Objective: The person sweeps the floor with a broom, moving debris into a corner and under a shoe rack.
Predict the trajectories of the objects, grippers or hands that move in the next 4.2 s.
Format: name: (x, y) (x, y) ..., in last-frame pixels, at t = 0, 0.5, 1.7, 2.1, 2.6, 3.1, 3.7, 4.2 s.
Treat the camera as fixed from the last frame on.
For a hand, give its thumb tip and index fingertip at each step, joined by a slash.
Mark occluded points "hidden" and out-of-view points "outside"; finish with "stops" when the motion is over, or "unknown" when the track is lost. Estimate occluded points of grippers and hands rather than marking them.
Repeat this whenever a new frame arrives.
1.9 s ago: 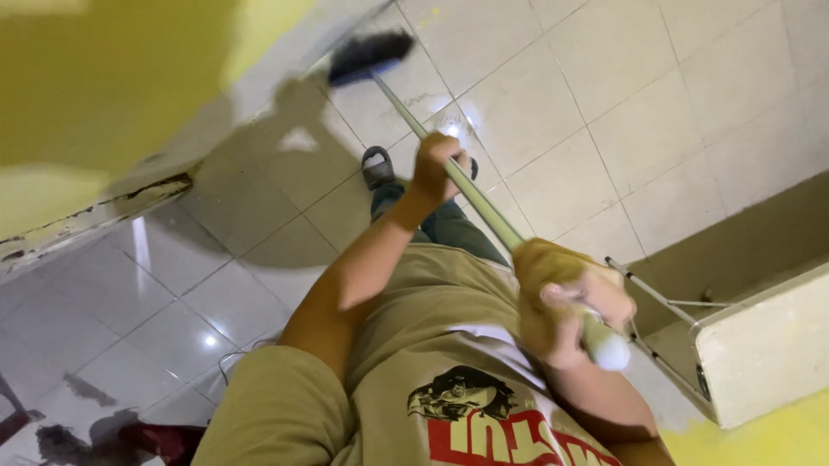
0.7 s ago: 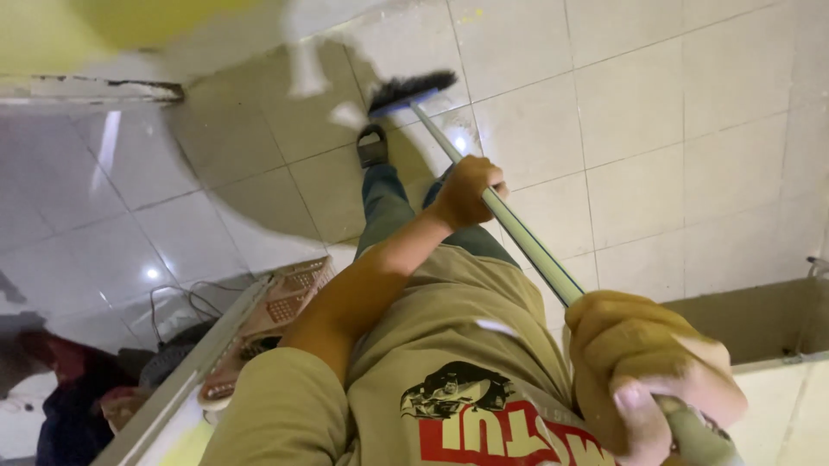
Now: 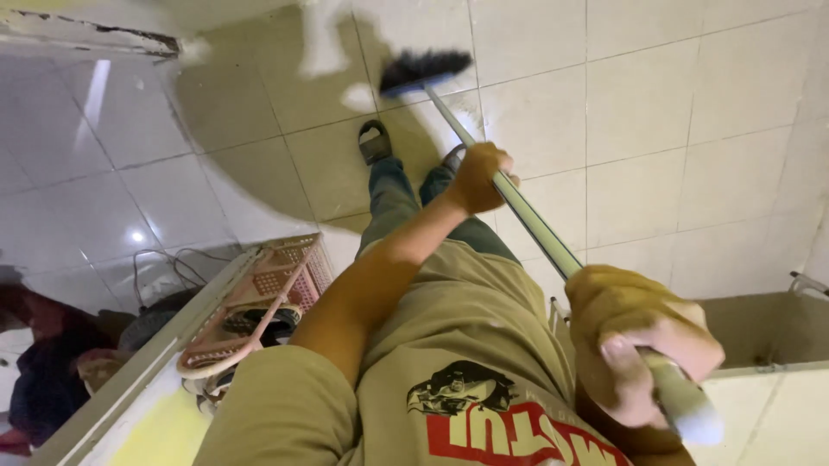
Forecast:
long-handled broom with blue head and black bristles: (465, 137) (438, 94) (470, 124) (471, 69) (479, 105) (475, 136) (441, 129) (506, 131)
left hand: (517, 178)/(494, 180) (481, 121)/(463, 128) (513, 174)/(494, 176) (513, 112)/(499, 114) (510, 170)/(491, 167) (502, 197)/(483, 195) (483, 182)/(467, 182) (509, 201)/(497, 188)
right hand: (613, 343)/(603, 352) (539, 281)/(535, 287) (631, 338)/(627, 347) (592, 233)/(591, 250) (588, 405)/(589, 402) (567, 385)/(574, 385) (511, 355)/(516, 359) (521, 418)/(519, 397)

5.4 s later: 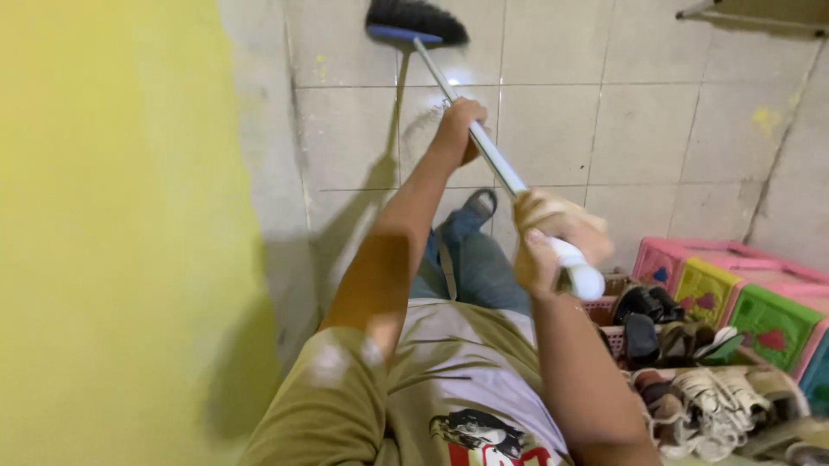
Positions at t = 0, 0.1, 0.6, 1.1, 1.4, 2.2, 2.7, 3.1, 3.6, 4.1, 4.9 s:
long-handled broom with blue head and black bristles: (451, 96) (460, 123) (509, 187) (496, 233) (511, 289) (431, 335) (450, 273) (468, 377) (451, 347) (418, 433) (433, 433)
left hand: (485, 124)/(475, 124) (498, 156)/(491, 155) (523, 212)/(509, 214) (522, 247)/(512, 247) (531, 294)/(521, 289) (476, 345)/(471, 339) (480, 268)/(473, 264) (499, 363)/(489, 356) (483, 328)/(476, 324) (469, 424)/(458, 417) (482, 407)/(470, 406)
right hand: (530, 227)/(534, 237) (586, 264)/(583, 275) outside/(680, 453) (649, 421)/(646, 422) outside outside outside/(490, 457) outside outside outside outside

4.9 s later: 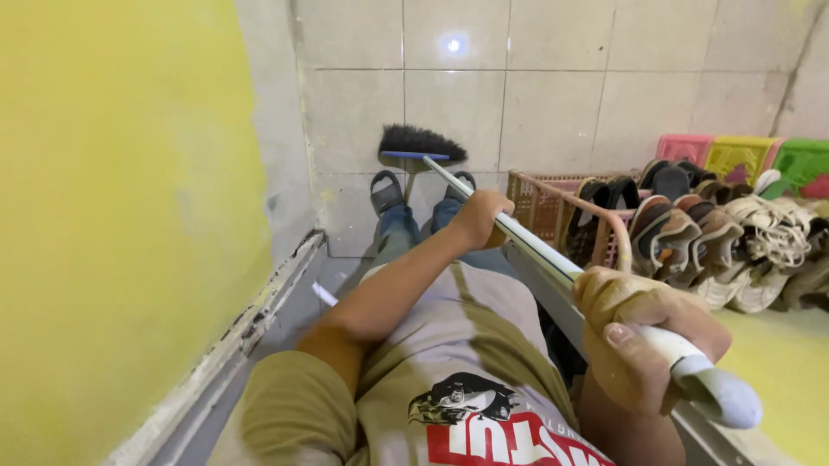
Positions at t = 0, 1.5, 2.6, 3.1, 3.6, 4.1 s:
long-handled broom with blue head and black bristles: (465, 190) (317, 162) (361, 225) (345, 279) (366, 283) (334, 283)
left hand: (512, 221)/(499, 220) (409, 156)/(400, 169) (420, 179)/(412, 190) (413, 214)/(408, 221) (435, 214)/(431, 220) (393, 215)/(394, 224)
right hand: (618, 338)/(621, 341) (443, 342)/(470, 321) (486, 295)/(504, 281) (484, 405)/(502, 377) (475, 429)/(494, 370) (436, 351)/(457, 335)

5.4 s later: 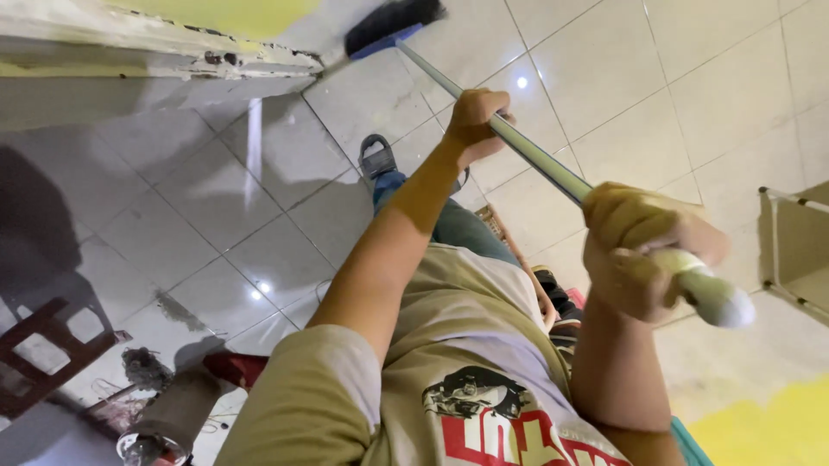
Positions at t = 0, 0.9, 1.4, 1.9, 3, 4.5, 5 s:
long-handled broom with blue head and black bristles: (455, 91) (466, 164) (461, 103) (491, 179) (413, 136) (412, 175) (439, 132)
left hand: (513, 114)/(500, 115) (513, 180)/(506, 185) (516, 135)/(506, 138) (544, 205)/(537, 209) (462, 148)/(451, 155) (491, 185)/(479, 194) (504, 151)/(494, 159)
right hand: (625, 255)/(635, 255) (628, 352)/(646, 357) (605, 328)/(615, 342) (732, 409)/(725, 410) (530, 308)/(546, 313) (530, 353)/(545, 353) (574, 349)/(575, 347)

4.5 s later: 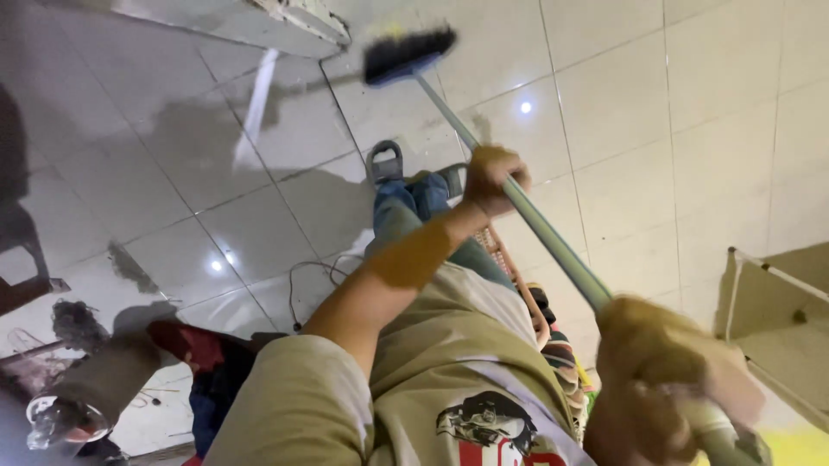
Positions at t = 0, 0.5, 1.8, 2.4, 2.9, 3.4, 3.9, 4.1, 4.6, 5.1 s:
long-handled broom with blue head and black bristles: (469, 141) (510, 100) (630, 169) (591, 175) (608, 107) (556, 190) (529, 233) (507, 271) (514, 270) (454, 308)
left hand: (528, 173)/(514, 180) (548, 140)/(536, 147) (611, 230)/(602, 229) (567, 221)/(558, 215) (559, 174)/(548, 166) (492, 254)/(491, 247) (458, 254)/(464, 245) (438, 282)/(439, 271) (457, 268)/(458, 259) (410, 306)/(410, 296)
right hand: (630, 343)/(627, 346) (675, 345)/(659, 344) outside/(826, 436) outside (688, 331)/(670, 337) outside (511, 456)/(494, 451) outside outside outside

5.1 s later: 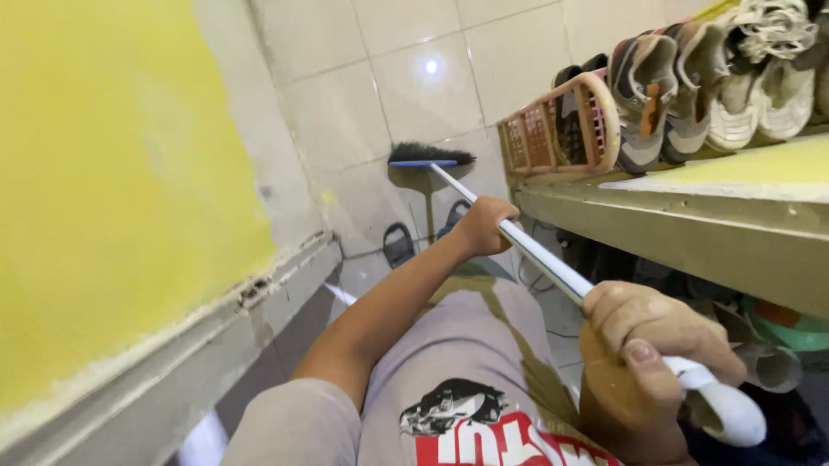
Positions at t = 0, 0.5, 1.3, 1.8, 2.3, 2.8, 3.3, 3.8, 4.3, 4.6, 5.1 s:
long-handled broom with blue head and black bristles: (470, 198) (435, 226) (440, 251) (456, 301) (431, 281) (429, 288) (437, 323) (440, 274) (447, 312) (431, 273) (431, 322)
left hand: (518, 229)/(506, 226) (479, 251)/(467, 251) (478, 261)/(466, 260) (501, 293)/(486, 292) (460, 271)/(452, 270) (462, 267)/(456, 269) (477, 302)/(469, 302) (468, 248)/(459, 244) (488, 282)/(480, 282) (460, 247)/(448, 248) (474, 291)/(469, 290)
right hand: (633, 346)/(634, 348) (493, 369)/(493, 375) (510, 413)/(519, 418) outside (475, 450)/(479, 451) (476, 446)/(477, 442) (506, 461)/(510, 461) (471, 380)/(470, 386) (529, 442)/(528, 447) (467, 369)/(467, 378) (526, 441)/(528, 453)

